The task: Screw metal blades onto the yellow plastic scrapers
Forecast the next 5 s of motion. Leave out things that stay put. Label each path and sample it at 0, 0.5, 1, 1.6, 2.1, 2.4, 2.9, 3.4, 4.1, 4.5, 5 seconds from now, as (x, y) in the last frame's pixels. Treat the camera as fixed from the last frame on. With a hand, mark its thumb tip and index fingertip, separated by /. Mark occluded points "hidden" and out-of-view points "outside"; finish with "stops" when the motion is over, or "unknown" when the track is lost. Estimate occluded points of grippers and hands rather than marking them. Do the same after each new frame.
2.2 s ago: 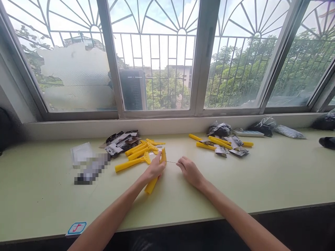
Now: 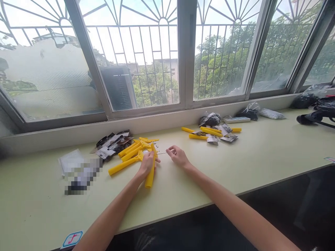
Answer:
small thin screwdriver: (167, 153) (169, 154) (167, 154) (166, 155) (168, 152) (168, 153) (168, 146) (168, 150) stops
yellow plastic scraper: (151, 169) (152, 169) (152, 169) (152, 169) (147, 168) (147, 165) (145, 164) (150, 171) stops
left hand: (154, 151)/(156, 155) (155, 151)/(156, 155) (156, 151)/(156, 154) (156, 151)/(156, 155) (154, 153)/(154, 155) (153, 156)/(151, 152) (154, 156)/(154, 149) (160, 157)/(153, 147) stops
right hand: (168, 150)/(169, 152) (171, 149)/(171, 154) (169, 151)/(169, 155) (168, 151)/(168, 155) (170, 152)/(169, 154) (171, 153)/(170, 155) (170, 144)/(171, 149) (169, 147)/(170, 153) (169, 147)/(175, 158) (168, 148)/(171, 157) (170, 146)/(172, 156)

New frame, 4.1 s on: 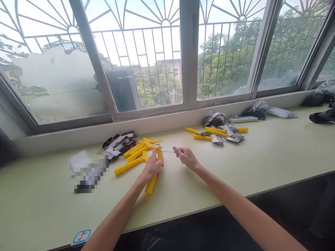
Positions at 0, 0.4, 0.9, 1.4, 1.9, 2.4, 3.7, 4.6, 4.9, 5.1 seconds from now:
right hand: (174, 147)/(179, 159) (172, 149)/(176, 157) (174, 146)/(177, 156) (175, 146)/(178, 156) (174, 147)/(178, 154) (173, 147)/(177, 150) (172, 150)/(177, 151) stops

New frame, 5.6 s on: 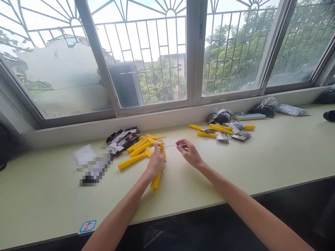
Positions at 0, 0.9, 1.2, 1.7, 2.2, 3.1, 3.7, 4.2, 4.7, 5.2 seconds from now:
yellow plastic scraper: (159, 168) (158, 168) (158, 168) (158, 169) (158, 169) (151, 162) (151, 157) (151, 159) (151, 158) (147, 158)
left hand: (162, 148)/(162, 147) (162, 148)/(162, 146) (162, 149)/(162, 146) (163, 149)/(163, 146) (162, 149)/(162, 146) (157, 150)/(156, 145) (159, 153)/(159, 149) (159, 154)/(159, 149) (160, 154)/(160, 150) (155, 150)/(154, 147)
right hand: (177, 144)/(177, 146) (177, 145)/(178, 150) (176, 146)/(178, 146) (176, 144)/(178, 148) (176, 145)/(180, 153) (180, 144)/(185, 151) (175, 147)/(179, 153) (175, 147)/(179, 153) (174, 147)/(179, 153) (178, 144)/(181, 150)

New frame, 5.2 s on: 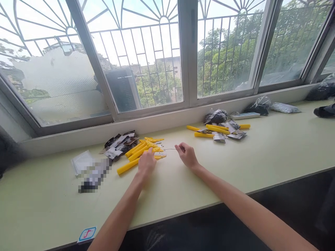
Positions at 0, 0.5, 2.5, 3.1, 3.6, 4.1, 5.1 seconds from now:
small thin screwdriver: (173, 149) (171, 153) (170, 154) (169, 154) (170, 154) (170, 153) (213, 135)
yellow plastic scraper: (146, 162) (129, 163) (133, 164) (133, 164) (133, 164) (133, 164) (129, 157)
small yellow plastic clamp plate: (159, 158) (159, 158) (159, 156) (160, 160) (159, 157) (158, 152) (156, 150)
left hand: (154, 153)/(153, 150) (146, 150)/(139, 143) (158, 155)/(159, 156) (159, 160)/(160, 159) (158, 159)/(159, 154) (155, 155)/(156, 150) (152, 149)/(149, 141)
right hand: (175, 146)/(180, 152) (172, 150)/(176, 155) (171, 151)/(176, 156) (171, 151)/(176, 157) (171, 152)/(176, 157) (171, 152)/(176, 157) (213, 136)/(211, 134)

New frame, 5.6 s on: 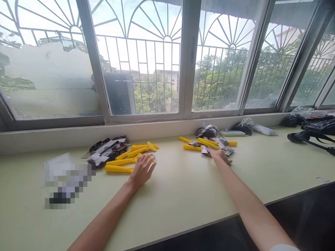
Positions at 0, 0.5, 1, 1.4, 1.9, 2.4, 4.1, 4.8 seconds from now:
yellow plastic scraper: (195, 149) (190, 152) (188, 151) (182, 162) (179, 163) (177, 169) (191, 160) (175, 190)
printed cardboard packaging sleeve: (207, 151) (200, 155) (197, 152) (193, 164) (191, 166) (189, 161) (123, 142) (132, 142)
left hand: (155, 164)/(157, 161) (164, 170)/(168, 168) (163, 169)/(167, 167) (189, 182)/(178, 175) (185, 172)/(184, 171) (184, 168)/(184, 170) (133, 149)/(129, 143) (182, 181)/(183, 168)
right hand: (209, 149)/(215, 153) (204, 151)/(204, 154) (199, 155)/(200, 156) (197, 168)/(199, 169) (196, 168)/(195, 168) (191, 162)/(193, 157) (195, 162)/(194, 164) (198, 162)/(197, 162)

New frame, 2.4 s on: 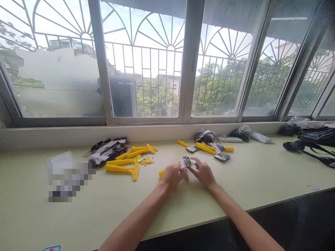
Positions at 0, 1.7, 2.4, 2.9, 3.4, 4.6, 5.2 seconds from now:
small thin screwdriver: (193, 162) (192, 162) (194, 161) (171, 175) (172, 158) (169, 167) (166, 175)
yellow plastic scraper: (174, 170) (184, 162) (169, 188) (148, 190) (145, 185) (145, 185) (145, 189)
printed cardboard packaging sleeve: (185, 163) (125, 142) (134, 143) stops
left hand: (181, 170)/(180, 172) (134, 150)/(130, 143) (178, 182)/(179, 170) (160, 177)/(157, 163) (155, 165)/(154, 159) (153, 161)/(150, 165) (156, 177)/(154, 173)
right hand: (188, 165)/(190, 160) (191, 165)/(191, 167) (194, 164)/(193, 165) (175, 177)/(173, 182) (177, 161)/(174, 165) (173, 171)/(171, 172) (168, 173)/(168, 180)

